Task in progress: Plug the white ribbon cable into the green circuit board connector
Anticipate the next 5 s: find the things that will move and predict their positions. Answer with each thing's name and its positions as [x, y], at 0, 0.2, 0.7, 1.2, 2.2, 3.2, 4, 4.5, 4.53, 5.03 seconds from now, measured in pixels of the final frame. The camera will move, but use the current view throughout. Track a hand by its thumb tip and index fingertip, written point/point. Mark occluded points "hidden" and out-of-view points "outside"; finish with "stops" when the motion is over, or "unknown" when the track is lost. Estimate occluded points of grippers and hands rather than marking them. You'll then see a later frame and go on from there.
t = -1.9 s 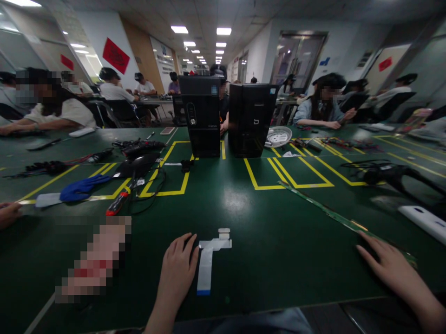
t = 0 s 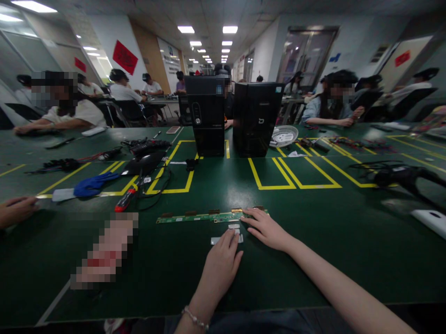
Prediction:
long green circuit board: [213, 217] [213, 217] [213, 218] [213, 217] [214, 216] [213, 215] [216, 215] [215, 215] [215, 215] [222, 217]
white ribbon cable with blue tip: [217, 241] [217, 241] [217, 241] [217, 239] [216, 237] [216, 237] [220, 246] [220, 246] [220, 246] [228, 246]
left hand: [238, 249]/[241, 234] [239, 248]/[241, 233] [240, 248]/[241, 232] [241, 247]/[240, 231] [237, 250]/[239, 230] [243, 248]/[239, 229] [195, 249]/[195, 231] [195, 246]/[195, 235] stops

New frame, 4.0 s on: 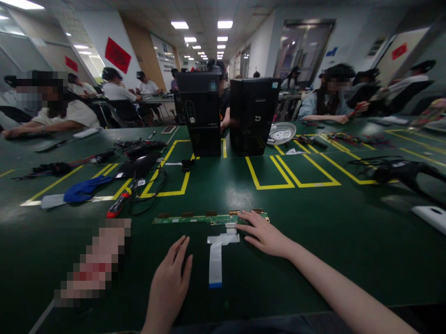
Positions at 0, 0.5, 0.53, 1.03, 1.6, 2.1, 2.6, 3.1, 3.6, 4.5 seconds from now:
long green circuit board: [211, 219] [210, 219] [210, 219] [218, 221] [308, 212] [347, 208] [361, 207] [376, 207] stops
white ribbon cable with blue tip: [217, 251] [217, 251] [217, 251] [225, 250] [292, 222] [327, 211] [339, 208] [351, 204] [355, 214] [285, 240]
right hand: [246, 239]/[235, 227] [241, 247]/[230, 232] [241, 247]/[229, 232] [251, 253]/[238, 233] [317, 243]/[312, 226] [349, 230]/[351, 219] unknown

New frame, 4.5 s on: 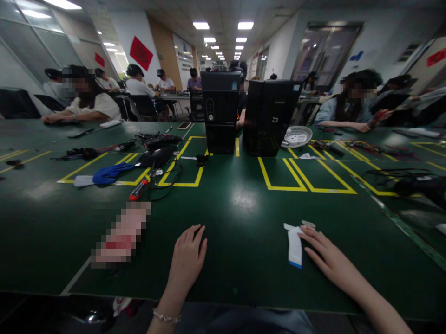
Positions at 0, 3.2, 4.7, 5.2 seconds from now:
long green circuit board: [394, 218] [326, 220] [219, 218] [220, 216]
white ribbon cable with blue tip: [295, 240] [220, 251] [230, 249] [237, 240]
left hand: [204, 239]/[206, 227] [213, 244]/[217, 231] [233, 262]/[238, 246] [237, 253]/[242, 240]
right hand: [306, 249]/[297, 234] [371, 244]/[372, 234] [267, 222]/[255, 218] [264, 226]/[252, 220]

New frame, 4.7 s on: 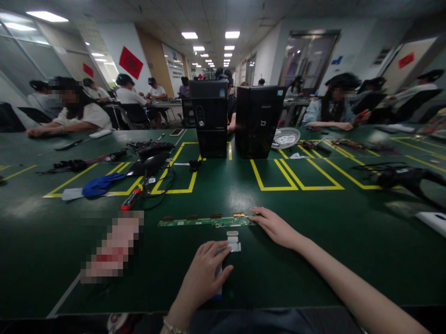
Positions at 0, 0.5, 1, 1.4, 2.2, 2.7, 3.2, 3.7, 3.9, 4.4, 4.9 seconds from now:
white ribbon cable with blue tip: [226, 252] [232, 243] [226, 241] [221, 242] [219, 242] [237, 238] [219, 241] stops
left hand: [229, 265]/[233, 248] [232, 256]/[237, 243] [240, 252]/[243, 237] [242, 251]/[244, 236] [243, 252]/[243, 236] [239, 252]/[243, 235] [242, 254]/[241, 234] [244, 254]/[240, 233] stops
right hand: [261, 223]/[249, 219] [258, 227]/[246, 222] [255, 233]/[244, 225] [255, 233]/[244, 225] [255, 235]/[244, 225] stops

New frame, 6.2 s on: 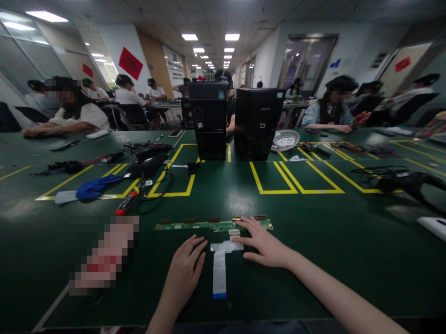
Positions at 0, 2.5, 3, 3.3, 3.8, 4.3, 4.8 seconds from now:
long green circuit board: [213, 225] [385, 218] stops
white ribbon cable with blue tip: [221, 259] [358, 215] [359, 216] [361, 219] [361, 225] [347, 224] [275, 236]
right hand: [244, 257]/[232, 239] [378, 230]/[386, 229] [375, 230]/[384, 228] [375, 229]/[383, 229] [379, 229]/[390, 229] [363, 236]/[365, 231] [291, 248]/[284, 234]

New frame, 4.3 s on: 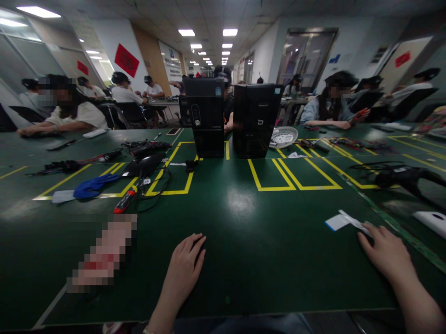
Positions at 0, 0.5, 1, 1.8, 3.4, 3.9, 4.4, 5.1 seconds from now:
long green circuit board: [382, 212] [382, 212] [382, 212] [382, 212] [378, 217] [345, 215] [318, 214] [233, 216]
white ribbon cable with blue tip: [345, 220] [273, 232] [219, 255] [217, 265] stops
left hand: [202, 250]/[207, 237] [203, 250]/[206, 237] [203, 250]/[208, 238] [217, 263]/[225, 254] [214, 261]/[224, 255] stops
right hand: [360, 231]/[362, 226] [289, 244]/[282, 230] [239, 265]/[227, 247] [281, 245]/[275, 229] [386, 235]/[403, 241] unknown

